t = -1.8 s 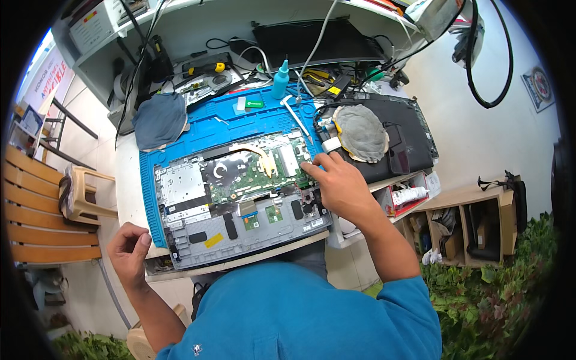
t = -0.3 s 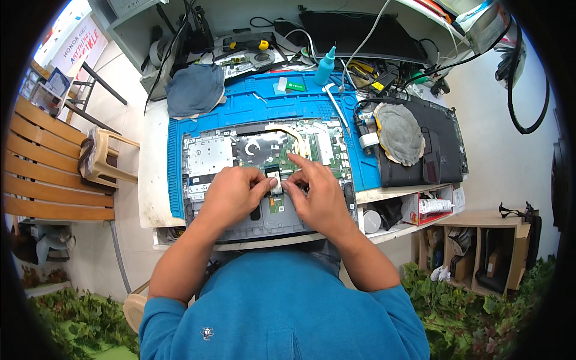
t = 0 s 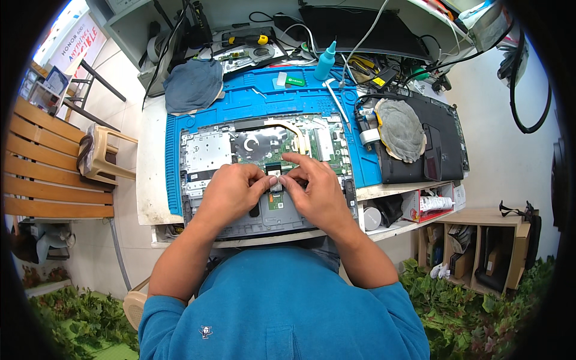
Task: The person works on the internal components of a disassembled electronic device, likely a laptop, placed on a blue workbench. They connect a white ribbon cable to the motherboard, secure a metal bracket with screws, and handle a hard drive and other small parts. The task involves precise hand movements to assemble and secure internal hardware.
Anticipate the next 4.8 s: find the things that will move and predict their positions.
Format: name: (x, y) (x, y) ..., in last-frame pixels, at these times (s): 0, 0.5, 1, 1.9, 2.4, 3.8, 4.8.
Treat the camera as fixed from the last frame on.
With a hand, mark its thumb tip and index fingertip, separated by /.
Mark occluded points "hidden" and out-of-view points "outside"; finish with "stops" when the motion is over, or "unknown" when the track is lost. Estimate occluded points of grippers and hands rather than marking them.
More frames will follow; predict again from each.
left hand: (274, 181)/(262, 184) (272, 188)/(262, 188) (264, 185)/(258, 182) (276, 165)/(270, 154) (300, 168)/(301, 162) (303, 166)/(297, 165) (297, 156)/(294, 153)
right hand: (285, 180)/(284, 157) (283, 187)/(290, 171) (307, 187)/(313, 174) (309, 188)/(309, 179) (316, 186)/(316, 176) (304, 180)/(310, 174) (309, 178)/(311, 177)

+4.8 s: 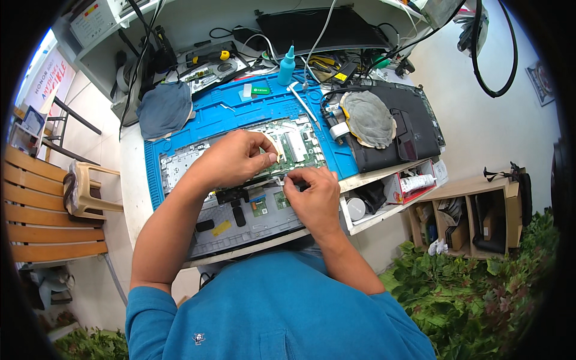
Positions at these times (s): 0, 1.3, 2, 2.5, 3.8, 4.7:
left hand: (272, 162)/(269, 159) (270, 159)/(267, 154) (274, 176)/(276, 167) (275, 178)/(280, 171) (250, 214)/(253, 205) (256, 199)/(247, 187)
right hand: (288, 181)/(290, 180) (288, 178)/(292, 178) (289, 174)/(292, 171) (288, 174)/(290, 171) (271, 205)/(265, 192) (259, 186)/(267, 171)

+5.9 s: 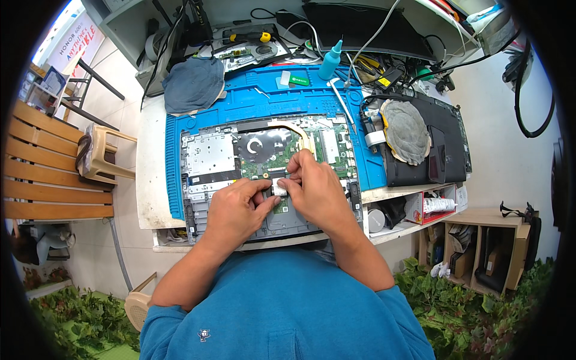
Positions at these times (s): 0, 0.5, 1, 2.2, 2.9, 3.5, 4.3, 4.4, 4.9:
right hand: (282, 181)/(293, 168) (283, 182)/(294, 170) (283, 181)/(287, 181) (283, 189)/(289, 182) (284, 192)/(287, 181) stops

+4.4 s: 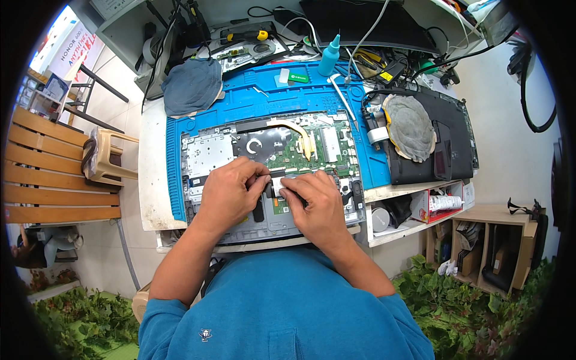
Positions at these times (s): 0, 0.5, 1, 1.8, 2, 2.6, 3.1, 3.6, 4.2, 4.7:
left hand: (266, 179)/(263, 174) (271, 172)/(279, 165) (277, 171)/(282, 168) (259, 175)/(259, 166) (260, 179)/(260, 171) (263, 179)/(262, 172) (269, 192)/(264, 184) (274, 181)/(262, 189) stops

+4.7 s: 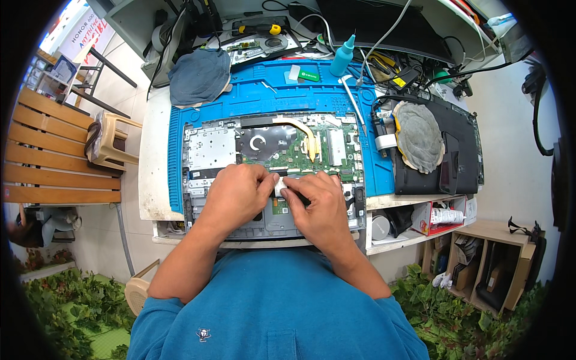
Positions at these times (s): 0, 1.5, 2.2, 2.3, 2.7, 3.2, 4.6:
left hand: (277, 178)/(264, 185) (275, 176)/(264, 184) (276, 181)/(267, 186) (276, 181)/(267, 185) (275, 181)/(267, 184) (274, 180)/(265, 185) (263, 172)/(261, 167)
right hand: (286, 193)/(285, 183) (290, 180)/(299, 178) (288, 180)/(292, 177) (287, 186)/(290, 180) (284, 200)/(279, 188) (290, 199)/(282, 184) (287, 201)/(282, 181)

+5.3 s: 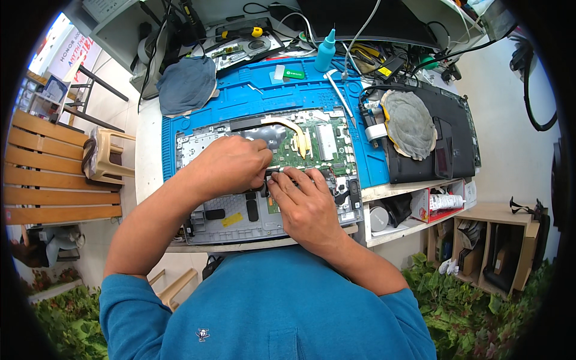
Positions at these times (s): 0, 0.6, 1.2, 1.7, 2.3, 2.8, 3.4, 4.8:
left hand: (257, 171)/(253, 166) (271, 167)/(267, 163) (273, 169)/(268, 164) (258, 172)/(255, 168) (255, 172)/(253, 167) (257, 173)/(256, 169) (254, 174)/(252, 170) (258, 172)/(256, 167)
right hand: (283, 199)/(275, 180) (281, 199)/(276, 178) (284, 198)/(272, 182) (279, 197)/(274, 180) (279, 197)/(275, 180) (284, 199)/(277, 179) (280, 199)/(275, 181) (292, 170)/(286, 165)

